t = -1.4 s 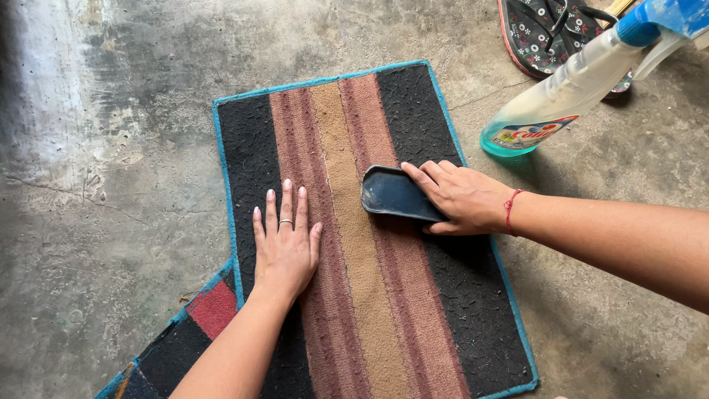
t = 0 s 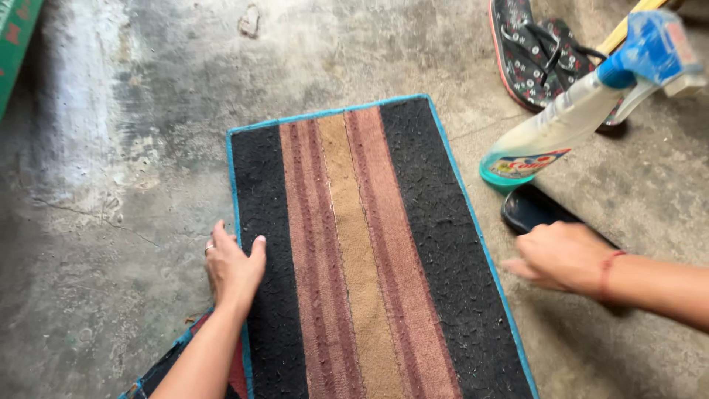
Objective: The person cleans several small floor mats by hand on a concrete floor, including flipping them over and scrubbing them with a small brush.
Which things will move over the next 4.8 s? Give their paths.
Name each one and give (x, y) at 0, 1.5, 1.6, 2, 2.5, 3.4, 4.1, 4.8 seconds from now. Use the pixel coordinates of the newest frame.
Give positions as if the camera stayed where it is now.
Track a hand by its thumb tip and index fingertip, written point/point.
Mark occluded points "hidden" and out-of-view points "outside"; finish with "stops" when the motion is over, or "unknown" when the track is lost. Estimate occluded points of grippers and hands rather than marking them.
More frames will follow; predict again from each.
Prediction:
striped mat with blue trim: (363, 277) (279, 76) (276, 64) (315, 77) (310, 168) (311, 183) (320, 178) (301, 153)
left hand: (258, 239)/(218, 222) (185, 188)/(134, 84) (185, 142)/(140, 33) (225, 171)/(235, 162) (244, 252)/(259, 236) (234, 252)/(241, 235) (243, 235)/(245, 232) (208, 223)/(219, 197)
right hand: (514, 269)/(551, 262) (309, 92)/(306, 89) (303, 77)/(297, 72) (394, 82)/(352, 69) (387, 183)/(366, 184) (412, 195)/(395, 191) (416, 204)/(397, 207) (400, 170)/(396, 167)

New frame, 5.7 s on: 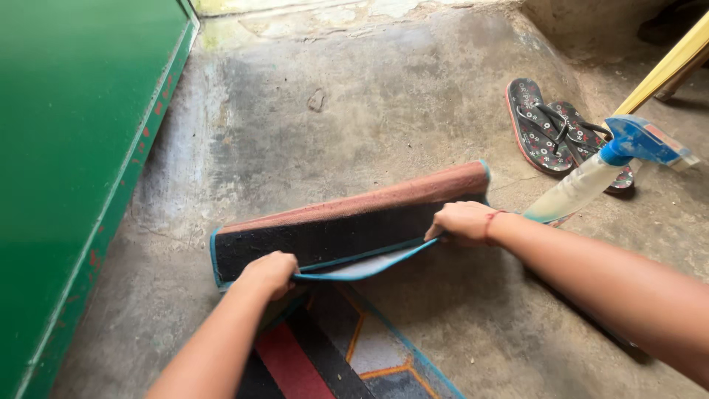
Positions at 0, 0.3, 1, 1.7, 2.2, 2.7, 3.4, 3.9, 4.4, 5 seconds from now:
striped mat with blue trim: (354, 233) (355, 180) (349, 175) (351, 189) (359, 231) (335, 126) (357, 136) (338, 224) (345, 185) (345, 135)
left hand: (287, 281)/(294, 274) (245, 185)/(251, 173) (233, 181)/(242, 159) (240, 186)/(255, 171) (278, 296)/(287, 290) (238, 218)/(244, 198) (274, 191)/(288, 160) (297, 258)/(301, 258) (308, 255)/(317, 252) (263, 187)/(271, 161)
right hand: (448, 238)/(428, 238) (445, 149)/(425, 148) (441, 131)/(419, 128) (443, 148)/(428, 146) (450, 238)/(438, 242) (440, 173)/(428, 172) (451, 77)/(429, 75) (428, 242)/(404, 237) (423, 223)/(401, 225) (431, 149)/(412, 137)

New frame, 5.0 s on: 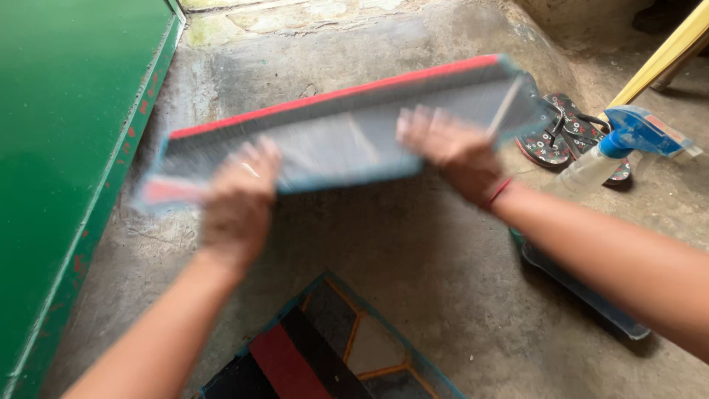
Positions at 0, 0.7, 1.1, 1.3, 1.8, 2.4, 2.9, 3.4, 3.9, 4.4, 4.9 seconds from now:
striped mat with blue trim: (338, 127) (342, 146) (348, 206) (345, 199) (338, 216) (328, 153) (331, 217) (321, 126) (353, 198) (348, 204) (331, 128)
left hand: (254, 182)/(262, 155) (247, 143)/(247, 128) (288, 242)/(292, 239) (294, 238)/(298, 211) (298, 276)/(302, 275) (241, 172)/(250, 148) (283, 269)/(287, 267) (234, 160)/(239, 138) (271, 220)/(280, 211) (293, 273)/(294, 272) (218, 144)/(218, 127)
right hand: (426, 141)/(407, 129) (434, 104)/(407, 93) (434, 223)/(415, 221) (419, 187)/(401, 185) (435, 245)/(409, 247) (430, 142)/(410, 119) (427, 243)/(404, 226) (449, 123)/(426, 107) (435, 186)/(417, 184) (434, 223)/(416, 223) (448, 92)/(418, 87)

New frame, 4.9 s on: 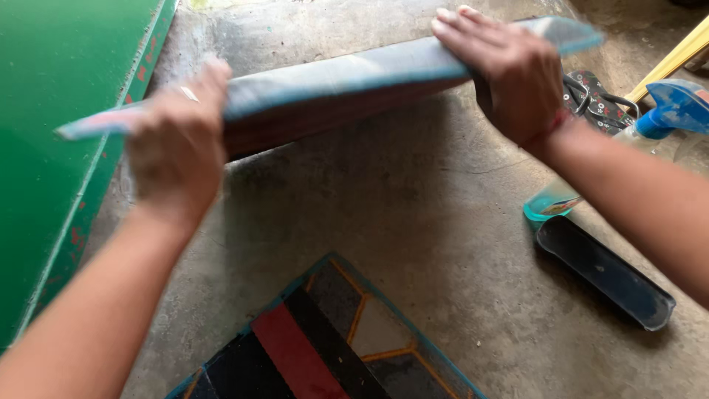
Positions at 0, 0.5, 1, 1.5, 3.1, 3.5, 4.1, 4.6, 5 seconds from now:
striped mat with blue trim: (343, 100) (354, 178) (364, 186) (362, 102) (360, 137) (349, 182) (315, 119) (336, 196) (335, 127)
left hand: (220, 114)/(220, 96) (274, 200)/(283, 191) (299, 268)/(307, 267) (222, 126)/(232, 97) (267, 136)/(287, 114) (255, 264)/(274, 254) (177, 167)/(198, 130) (269, 268)/(282, 246) (227, 195)/(252, 155)
right hand: (475, 62)/(442, 56) (458, 161)/(430, 164) (455, 225)/(447, 229) (495, 56)/(467, 45) (453, 128)/(425, 118) (404, 217)/(397, 207) (432, 85)/(404, 74) (448, 212)/(417, 213) (451, 122)/(419, 114)

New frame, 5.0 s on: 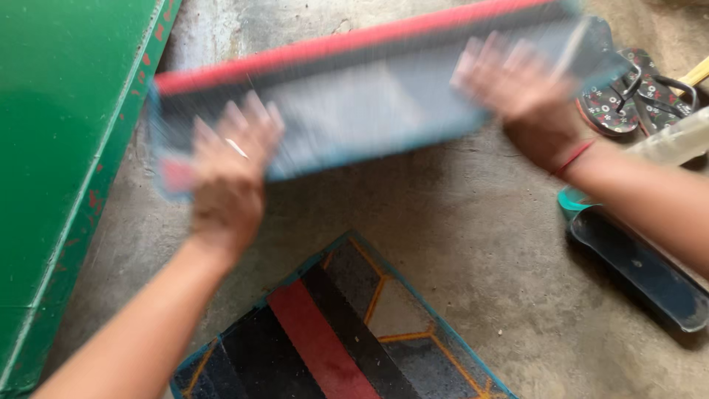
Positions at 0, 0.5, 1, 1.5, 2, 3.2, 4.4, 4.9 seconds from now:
striped mat with blue trim: (366, 89) (370, 147) (373, 156) (397, 47) (375, 108) (381, 96) (373, 188) (379, 89)
left hand: (245, 159)/(274, 116) (261, 174)/(284, 141) (299, 235)/(314, 222) (225, 117)/(253, 75) (230, 109)/(267, 90) (302, 109)/(250, 48) (312, 263)/(312, 244) (255, 148)/(262, 123)
right hand: (495, 89)/(459, 79) (467, 128)/(448, 119) (473, 200)/(459, 197) (559, 24)/(516, 13) (495, 104)/(481, 94) (497, 49)/(495, 7) (481, 181)/(479, 178) (567, 11)/outside

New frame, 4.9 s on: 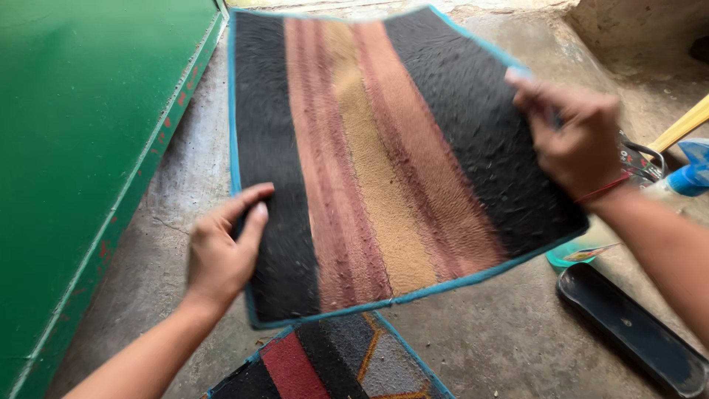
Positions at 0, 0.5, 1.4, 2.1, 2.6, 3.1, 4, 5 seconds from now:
striped mat with blue trim: (371, 161) (379, 229) (387, 221) (394, 227) (387, 181) (393, 133) (393, 146) (388, 259)
left hand: (260, 208)/(268, 187) (312, 268)/(309, 277) (301, 217)/(299, 226) (320, 233)/(308, 238) (276, 211)/(277, 210) (257, 84)/(251, 84) (257, 108)/(258, 121) (301, 267)/(300, 285)
right hand: (526, 103)/(514, 81) (477, 217)/(489, 225) (475, 173)/(475, 166) (480, 194)/(489, 201) (504, 161)/(523, 175) (541, 61)/(551, 80) (529, 84)/(534, 88) (482, 244)/(489, 242)

